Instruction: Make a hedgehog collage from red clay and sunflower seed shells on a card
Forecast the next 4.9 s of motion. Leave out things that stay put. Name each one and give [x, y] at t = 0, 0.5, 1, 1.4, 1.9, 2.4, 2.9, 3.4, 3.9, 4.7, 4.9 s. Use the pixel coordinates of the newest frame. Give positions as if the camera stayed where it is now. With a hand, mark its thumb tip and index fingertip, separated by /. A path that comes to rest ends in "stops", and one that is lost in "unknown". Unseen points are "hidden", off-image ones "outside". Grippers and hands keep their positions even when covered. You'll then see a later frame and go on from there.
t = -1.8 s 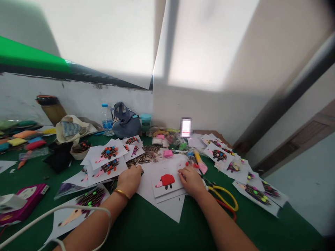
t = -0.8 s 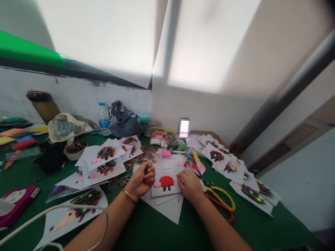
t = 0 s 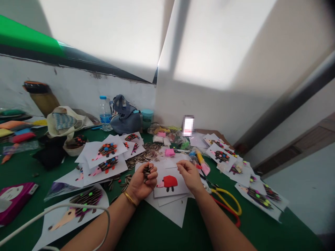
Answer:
striped sunflower seed shell: [178, 169] [173, 173] [169, 177] [167, 178] stops
left hand: [151, 163]/[150, 167] [151, 163]/[149, 168] [151, 163]/[151, 165] [151, 163]/[152, 166] [151, 164]/[152, 166] [151, 163]/[152, 166] [151, 164]/[152, 166] [151, 162]/[153, 165] [169, 175]/[171, 170] [171, 177]/[167, 182] [164, 169]/[162, 173]
right hand: [178, 166]/[177, 166] [175, 173]/[173, 173] [172, 177]/[168, 178] [171, 179]/[167, 180] [171, 180]/[167, 181] [169, 180]/[166, 181] [167, 181]/[165, 182] [169, 180]/[165, 182] [167, 178]/[164, 177] [169, 176]/[167, 175] [177, 170]/[172, 168]

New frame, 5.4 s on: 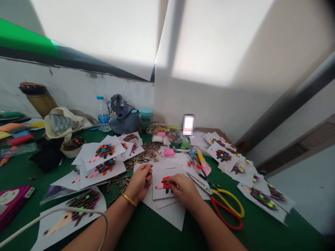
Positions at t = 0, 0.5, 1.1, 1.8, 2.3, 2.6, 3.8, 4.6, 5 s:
striped sunflower seed shell: hidden hidden hidden hidden [165, 178] [171, 174] [166, 177] stops
left hand: [154, 164]/[151, 167] [155, 164]/[152, 167] [154, 164]/[152, 168] [152, 166]/[153, 164] [169, 178]/[171, 173] [160, 170]/[162, 168] [154, 165]/[154, 164] stops
right hand: [171, 183]/[166, 183] [168, 185]/[165, 184] [168, 185]/[167, 186] [168, 183]/[166, 184] [166, 181]/[165, 183] [174, 172]/[174, 174] [169, 176]/[165, 175] [169, 177]/[164, 178] [169, 178]/[163, 179]

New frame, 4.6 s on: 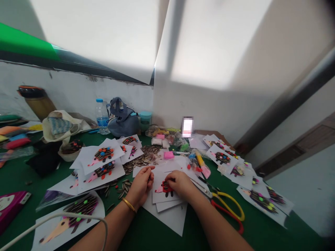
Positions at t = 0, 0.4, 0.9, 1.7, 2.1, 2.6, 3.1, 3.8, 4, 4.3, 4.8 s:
striped sunflower seed shell: hidden hidden hidden [171, 176] [168, 179] [167, 180] [167, 180] [167, 182] [167, 182] [166, 182] hidden
left hand: [153, 168]/[154, 167] [154, 168]/[155, 166] [160, 171]/[163, 167] [154, 166]/[155, 167] [154, 167]/[156, 167] [154, 167]/[156, 167] [155, 167]/[157, 168] [161, 188]/[166, 186] stops
right hand: [169, 180]/[164, 181] [169, 181]/[163, 182] [169, 176]/[163, 173] [173, 177]/[169, 175] [171, 178]/[168, 178] [170, 179]/[166, 181] [170, 179]/[166, 179] [173, 184]/[168, 186] [172, 185]/[167, 186] [172, 185]/[166, 186] [174, 182]/[168, 181]

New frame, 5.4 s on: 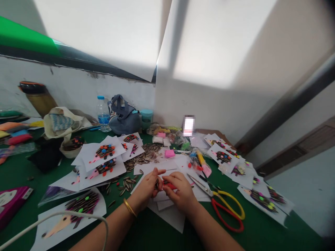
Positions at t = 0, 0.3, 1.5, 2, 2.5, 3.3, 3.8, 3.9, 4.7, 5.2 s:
left hand: [158, 168]/[166, 171] [161, 170]/[173, 181] [161, 173]/[161, 178] [161, 174]/[161, 179] [162, 174]/[162, 178] [163, 179]/[167, 174] [172, 181]/[169, 185] [172, 183]/[169, 188] [162, 173]/[161, 176] [163, 173]/[161, 176]
right hand: [165, 186]/[161, 179] [161, 191]/[158, 185] [173, 189]/[172, 191] [174, 187]/[173, 189] [173, 186]/[171, 189] [174, 182]/[170, 183] [172, 184]/[171, 187] [172, 183]/[171, 187] [174, 185]/[169, 185] [172, 185]/[167, 186]

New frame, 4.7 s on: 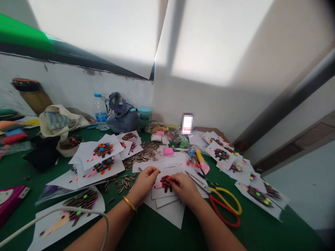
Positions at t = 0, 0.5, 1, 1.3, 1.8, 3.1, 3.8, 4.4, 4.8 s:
left hand: [161, 170]/[160, 174] [162, 170]/[160, 174] [160, 169]/[160, 172] [157, 172]/[159, 169] [167, 181]/[169, 170] [160, 170]/[159, 174] [161, 171]/[160, 175] [156, 166]/[165, 171] [164, 171]/[165, 180]
right hand: [172, 182]/[167, 183] [171, 183]/[166, 183] [172, 181]/[167, 181] [174, 178]/[169, 178] [165, 186]/[160, 183] [173, 180]/[171, 181] [171, 179]/[168, 182] [160, 188]/[156, 184] [165, 181]/[164, 186]

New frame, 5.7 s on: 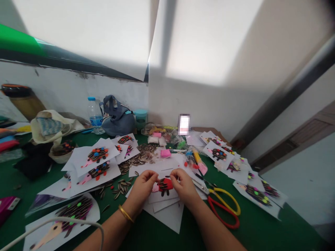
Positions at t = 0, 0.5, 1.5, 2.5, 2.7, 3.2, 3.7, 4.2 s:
striped sunflower seed shell: hidden hidden [159, 181] [168, 171] [168, 178] [166, 179] [165, 179] hidden
left hand: [159, 173]/[158, 177] [154, 171]/[153, 175] [146, 170]/[152, 171] [145, 170]/[147, 171] stops
right hand: [172, 177]/[170, 180] [169, 179]/[167, 181] [162, 182]/[159, 178] [173, 176]/[166, 171] [171, 179]/[167, 179] [171, 178]/[166, 179] [168, 179]/[165, 180] [187, 150]/[185, 143]

